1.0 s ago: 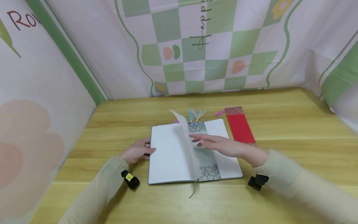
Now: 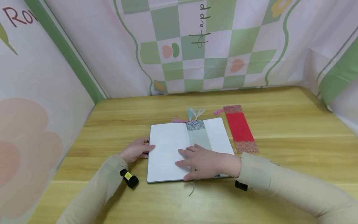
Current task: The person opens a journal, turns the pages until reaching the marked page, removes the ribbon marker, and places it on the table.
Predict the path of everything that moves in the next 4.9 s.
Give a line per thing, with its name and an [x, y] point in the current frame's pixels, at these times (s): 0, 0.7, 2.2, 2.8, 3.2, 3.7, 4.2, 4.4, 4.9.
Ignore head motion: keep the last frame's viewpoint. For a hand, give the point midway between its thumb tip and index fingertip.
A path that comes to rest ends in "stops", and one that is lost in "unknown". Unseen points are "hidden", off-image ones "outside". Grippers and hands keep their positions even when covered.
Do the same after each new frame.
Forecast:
pale green bookmark with blue patterned ends: [199, 139] [199, 139] [201, 151] [201, 150] [202, 149] [204, 154] [225, 130] [243, 115] [266, 124]
right hand: [188, 171] [204, 137] [208, 131] [209, 131] [208, 130] [211, 130] [233, 104] [252, 92] [273, 103]

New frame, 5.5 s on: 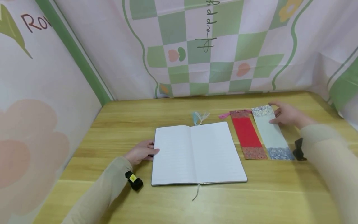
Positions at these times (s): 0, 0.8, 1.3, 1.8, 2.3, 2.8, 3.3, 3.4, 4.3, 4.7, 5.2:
right hand: [277, 113] [262, 112] [234, 131] [225, 135] [224, 134] [224, 134] [226, 137] [226, 138] [222, 144] [213, 143] [198, 161]

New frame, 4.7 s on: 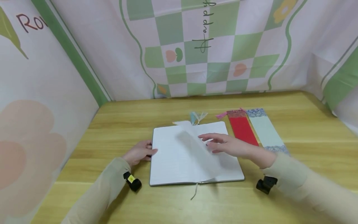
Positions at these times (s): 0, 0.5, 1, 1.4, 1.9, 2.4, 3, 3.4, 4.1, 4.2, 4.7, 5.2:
right hand: [211, 143] [196, 161] [196, 173] [199, 168] [210, 154] [217, 139] [220, 132] [221, 133] [220, 140] [219, 142] [217, 143] [200, 148]

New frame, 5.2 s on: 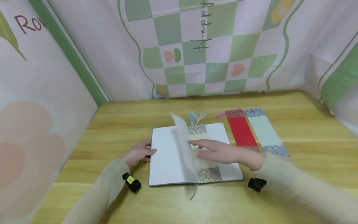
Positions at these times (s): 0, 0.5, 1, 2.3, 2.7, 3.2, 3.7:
cream bookmark with gray patterned ends: [204, 155] [204, 155] [204, 155] [203, 152] [203, 152] [203, 152] [207, 161]
right hand: [199, 148] [190, 170] [191, 167] [208, 133] [208, 133] [209, 131] [209, 135]

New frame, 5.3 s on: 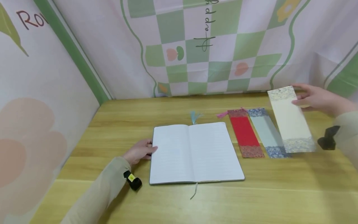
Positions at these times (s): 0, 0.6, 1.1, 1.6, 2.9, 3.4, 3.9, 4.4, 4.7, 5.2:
cream bookmark with gray patterned ends: [291, 119] [296, 129] [292, 132] stops
right hand: [298, 94] [301, 107] [297, 112] [292, 106] [221, 134] stops

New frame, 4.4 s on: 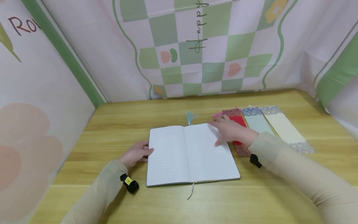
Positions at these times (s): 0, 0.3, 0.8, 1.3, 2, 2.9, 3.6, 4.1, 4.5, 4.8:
right hand: [218, 134] [218, 134] [218, 134] [220, 135] [223, 135] [214, 126] [189, 166] [199, 163] [209, 146] [212, 138]

